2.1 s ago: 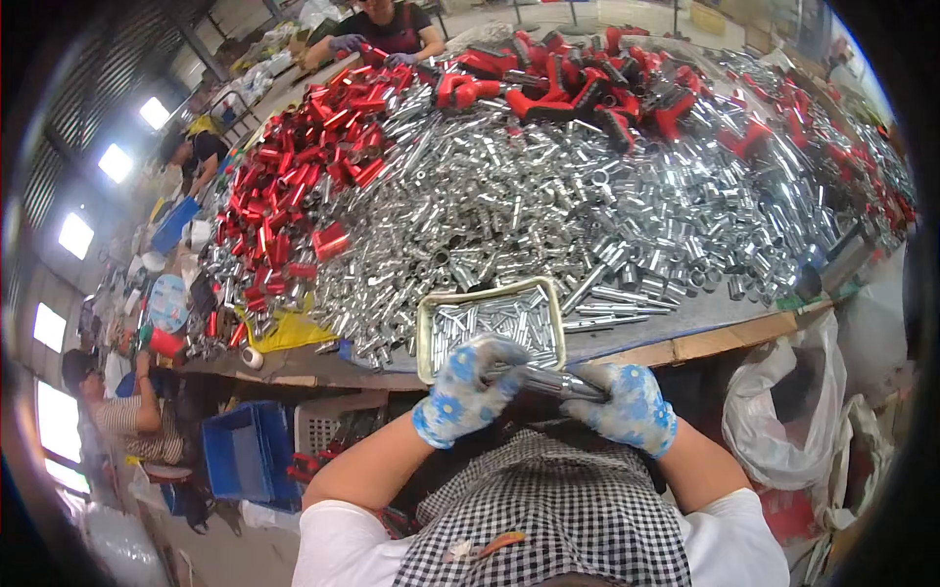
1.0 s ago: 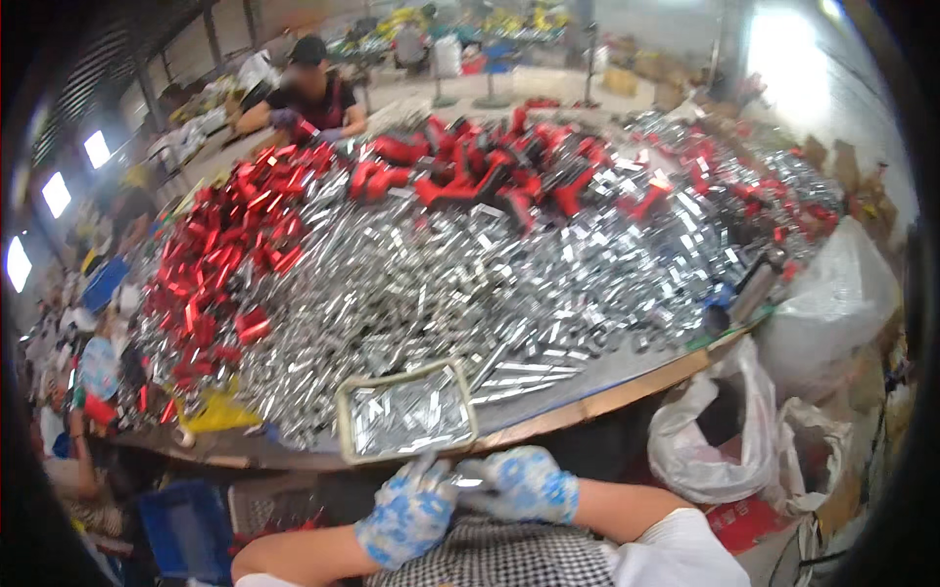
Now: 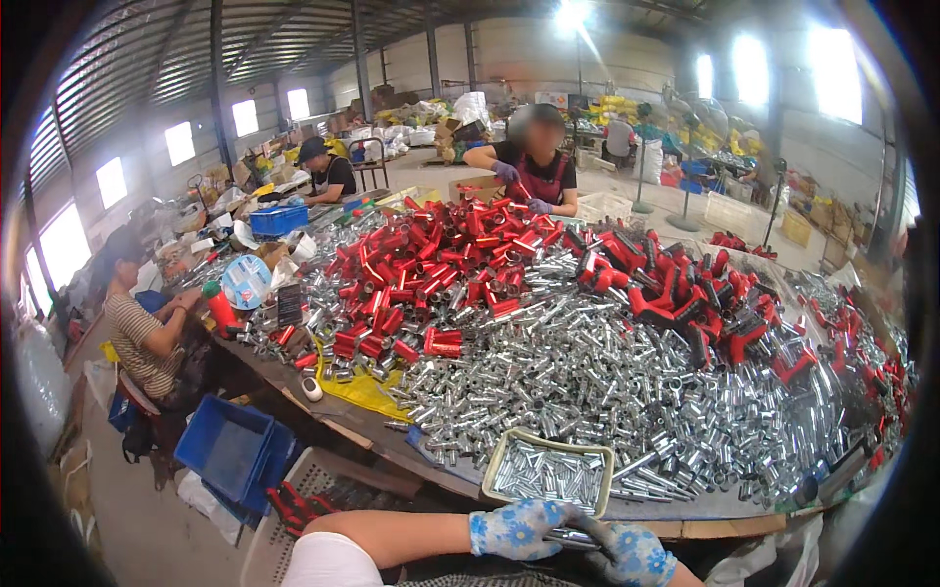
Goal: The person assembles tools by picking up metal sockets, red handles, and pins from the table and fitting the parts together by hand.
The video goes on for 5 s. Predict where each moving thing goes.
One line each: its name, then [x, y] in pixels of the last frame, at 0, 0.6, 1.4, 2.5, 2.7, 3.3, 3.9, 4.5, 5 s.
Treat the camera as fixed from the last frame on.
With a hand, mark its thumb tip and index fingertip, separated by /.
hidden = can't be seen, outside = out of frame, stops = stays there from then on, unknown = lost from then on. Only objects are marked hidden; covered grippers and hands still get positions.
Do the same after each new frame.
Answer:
chrome metal barrel: [573, 537] [603, 507] [591, 504] [586, 503] [595, 497] hidden hidden [590, 486] [598, 489]
left hand: [559, 546]/[583, 518] [582, 512]/[594, 486] [569, 509]/[583, 486] [574, 513]/[582, 486] [586, 506]/[595, 476] [497, 500]/[522, 509] [678, 530]/[707, 511] [623, 573]/[664, 559] [480, 380]/[471, 352]
right hand: [590, 558]/[583, 521] [616, 511]/[616, 486] [600, 518]/[607, 493] [608, 517]/[609, 490] [611, 513]/[618, 485] [615, 524]/[619, 499] [585, 525]/[588, 501] [588, 495]/[594, 458] [615, 509]/[620, 484]

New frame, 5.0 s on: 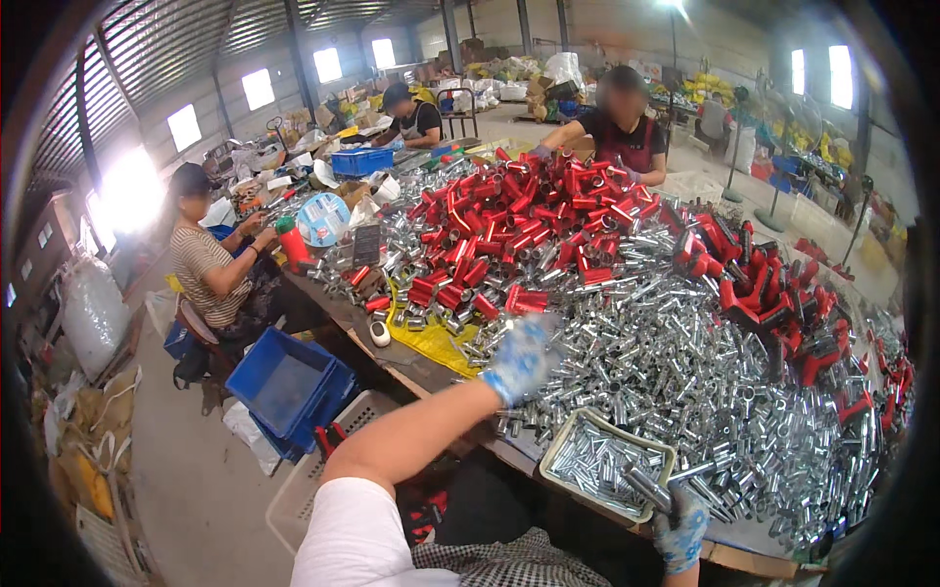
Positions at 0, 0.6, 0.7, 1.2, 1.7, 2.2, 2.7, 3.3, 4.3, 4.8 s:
chrome metal barrel: [649, 490] [649, 490] [647, 490] [649, 484] [626, 511] [582, 498] [598, 512] [609, 518] [584, 506] [563, 482]
red metal sleeve: [526, 308] [526, 318] [526, 320] [527, 328] [624, 460] [591, 445] [599, 452] [604, 467] [596, 445] [594, 463]
left hand: [559, 352]/[555, 320] [536, 317]/[525, 295] [542, 316]/[526, 295] [526, 321]/[529, 311] [613, 471]/[618, 438] [575, 470]/[602, 465] [580, 477]/[616, 465] [607, 496]/[610, 452] [583, 473]/[606, 468] [591, 488]/[586, 465]
right hand: [659, 514]/[672, 489] [657, 516]/[671, 492] [657, 514]/[670, 491] [655, 508]/[669, 485] [624, 547]/[636, 514] [568, 528]/[572, 517] [608, 528]/[582, 514] [604, 535]/[593, 519] [589, 519]/[589, 492] [675, 428]/[678, 411]

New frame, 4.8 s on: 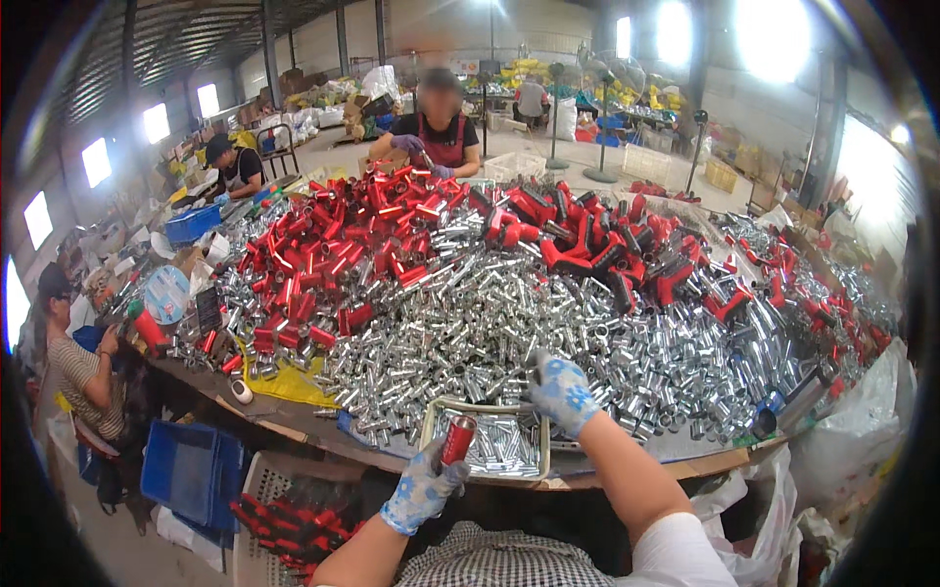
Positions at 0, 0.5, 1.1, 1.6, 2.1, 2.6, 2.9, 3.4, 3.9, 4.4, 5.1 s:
chrome metal barrel: [444, 468] hidden hidden hidden hidden hidden hidden hidden hidden hidden [377, 426]
red metal sleeve: [458, 440] [502, 462] [494, 464] [494, 457] [484, 457] [514, 495] [507, 526] [490, 483] [496, 494] [483, 510] [461, 479]
red and black pistol-grip handle: [620, 291] [620, 291] [620, 291] [627, 279] [648, 335] [581, 485] [579, 501] [559, 508] [561, 503] [552, 487] [519, 501]
left hand: [468, 463]/[461, 446] [501, 483]/[494, 458] [497, 485]/[486, 461] [505, 473]/[491, 458] [497, 476]/[483, 454] [491, 505]/[494, 481] [489, 553]/[490, 544] [454, 478]/[453, 470] [462, 502]/[461, 490] [458, 523]/[456, 514] [429, 455]/[434, 445]
right hand: [534, 384]/[532, 368] [536, 462]/[521, 438] [525, 389]/[506, 358] [623, 285]/[626, 270] [654, 332]/[639, 308] [578, 510]/[557, 476] [574, 520]/[539, 521] [541, 509]/[526, 487] [547, 515]/[530, 496] [548, 508]/[517, 497] [507, 522]/[484, 484]

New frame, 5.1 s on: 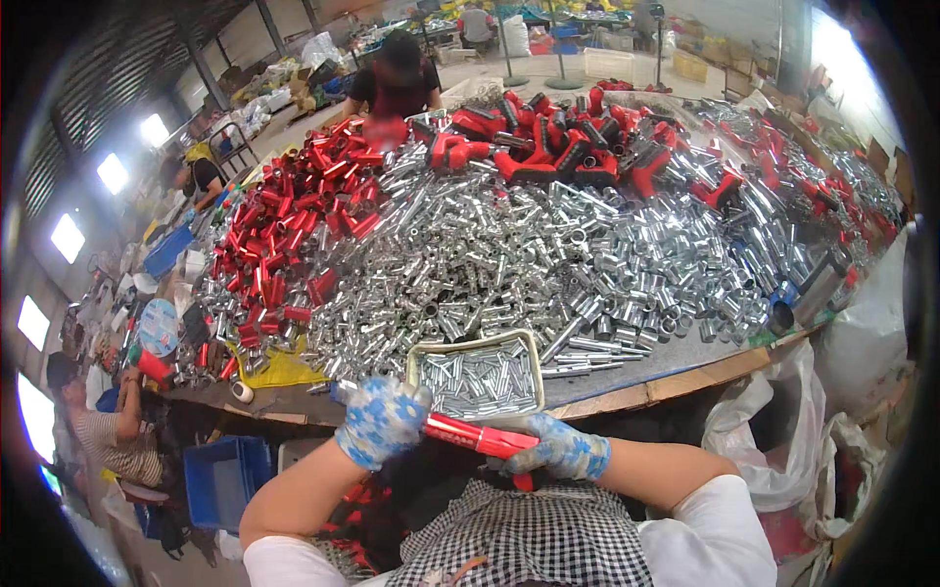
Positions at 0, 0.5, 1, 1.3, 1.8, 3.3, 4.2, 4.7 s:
chrome metal barrel: [357, 393] [406, 424] [483, 475] [480, 467] [494, 453] [521, 453] [514, 453] [508, 455]
red metal sleeve: [452, 430] [410, 461] hidden hidden hidden hidden hidden hidden
red and black pistol-grip handle: [511, 448] [431, 473] [435, 526] hidden hidden hidden hidden hidden
slim metal nozzle fitting: hidden hidden [535, 277] [498, 422] [508, 437] [536, 437] hidden hidden
left hand: [416, 411]/[418, 400] [387, 411]/[416, 393] [496, 474]/[500, 451] [497, 463]/[497, 434] [509, 460]/[506, 437] [533, 456]/[533, 434] [531, 472]/[533, 442] [523, 470]/[529, 446]
right hand: [506, 470]/[478, 431] [505, 357]/[512, 317] [533, 296]/[532, 277] [509, 411]/[488, 400] [524, 422]/[491, 387] [586, 233]/[602, 228] [520, 462]/[512, 444] [530, 466]/[495, 478]

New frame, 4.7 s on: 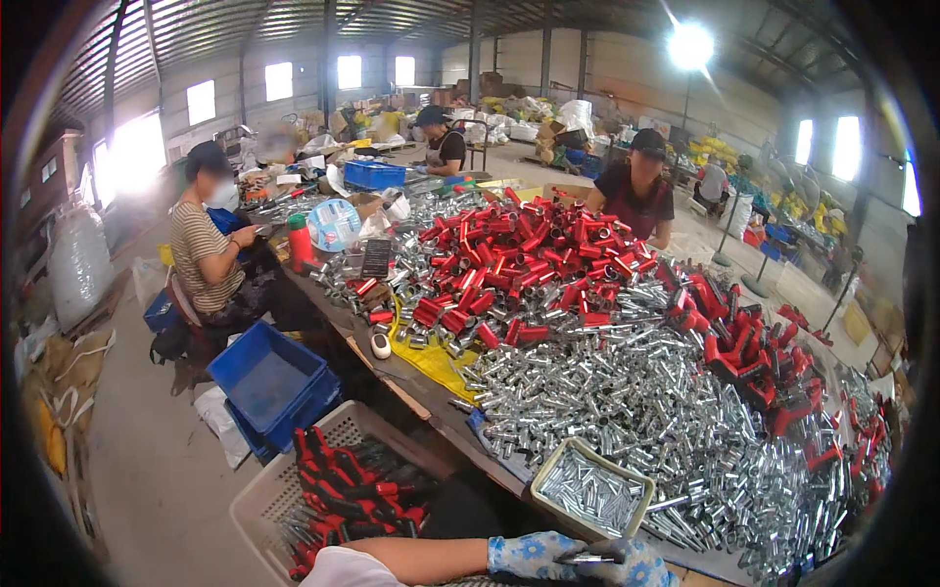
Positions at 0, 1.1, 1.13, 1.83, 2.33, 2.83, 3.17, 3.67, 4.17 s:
chrome metal barrel: [571, 558] [572, 565] [572, 564] [567, 572] [562, 559] [567, 558] [564, 566] [510, 535] hidden
red and black pistol-grip handle: hidden hidden hidden hidden hidden hidden hidden [582, 580] outside
slim metal nozzle fitting: hidden [607, 565] [608, 565] [602, 575] [600, 574] [598, 572] [597, 570] [461, 512] hidden
chrome socket collar: [595, 558] [591, 565] [592, 565] [585, 574] [582, 562] [587, 558] [583, 568] [486, 524] hidden
left hand: [578, 575]/[588, 561] [577, 580]/[588, 562] [577, 580]/[587, 562] [571, 586]/[582, 571] [571, 576]/[581, 558] [572, 575]/[580, 557] [560, 583]/[578, 567] [516, 558]/[525, 555] outside
right hand: [601, 574]/[575, 568] [614, 556]/[622, 534] [616, 556]/[623, 535] [616, 558]/[624, 533] [600, 574]/[600, 548] [590, 567]/[593, 542] [581, 576]/[588, 557] [588, 585]/[559, 572] outside

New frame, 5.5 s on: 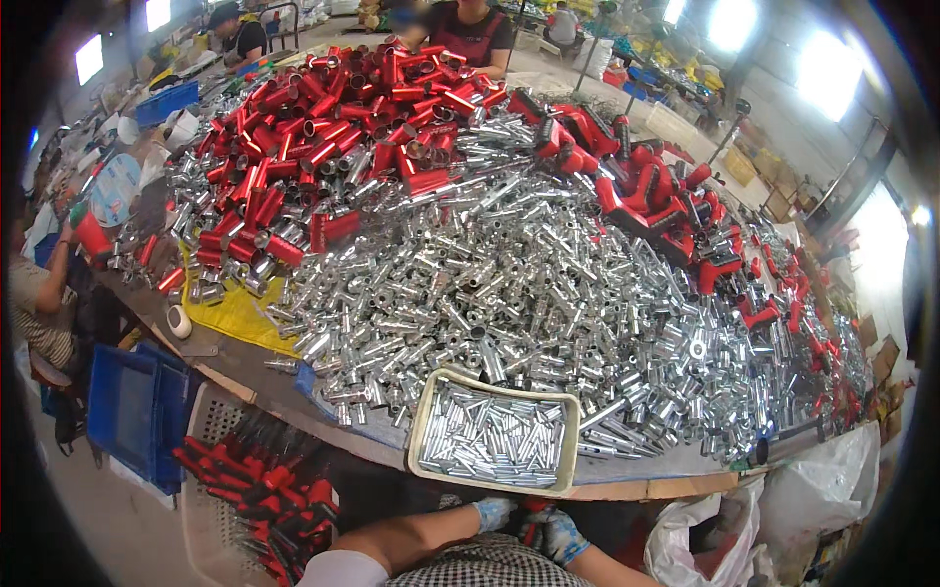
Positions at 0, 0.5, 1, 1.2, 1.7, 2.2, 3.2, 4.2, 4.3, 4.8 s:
chrome metal barrel: hidden hidden hidden hidden hidden [474, 481] [240, 565] hidden hidden hidden
red metal sleeve: hidden hidden hidden hidden hidden [534, 513] [272, 576] hidden hidden hidden
red and black pistol-grip handle: [535, 517] hidden hidden hidden hidden [582, 539] outside hidden hidden hidden
chrome socket collar: hidden hidden hidden hidden hidden [441, 460] [225, 558] hidden hidden hidden
left hand: [531, 495]/[538, 494] [486, 494]/[491, 493] [496, 510]/[492, 509] [509, 506]/[500, 504] [507, 506]/[499, 502] [437, 440]/[461, 441] [240, 543]/[247, 546] [245, 466]/[227, 439] [291, 456]/[282, 427] [290, 280]/[277, 259]
right hand: [528, 516]/[524, 507] [497, 462]/[493, 458] [476, 463]/[474, 457] [498, 471]/[494, 463] [471, 476]/[470, 462] [568, 555]/[544, 533] [441, 538]/[428, 515] [627, 444]/[632, 417] [615, 430]/[613, 402] [608, 411]/[608, 396]

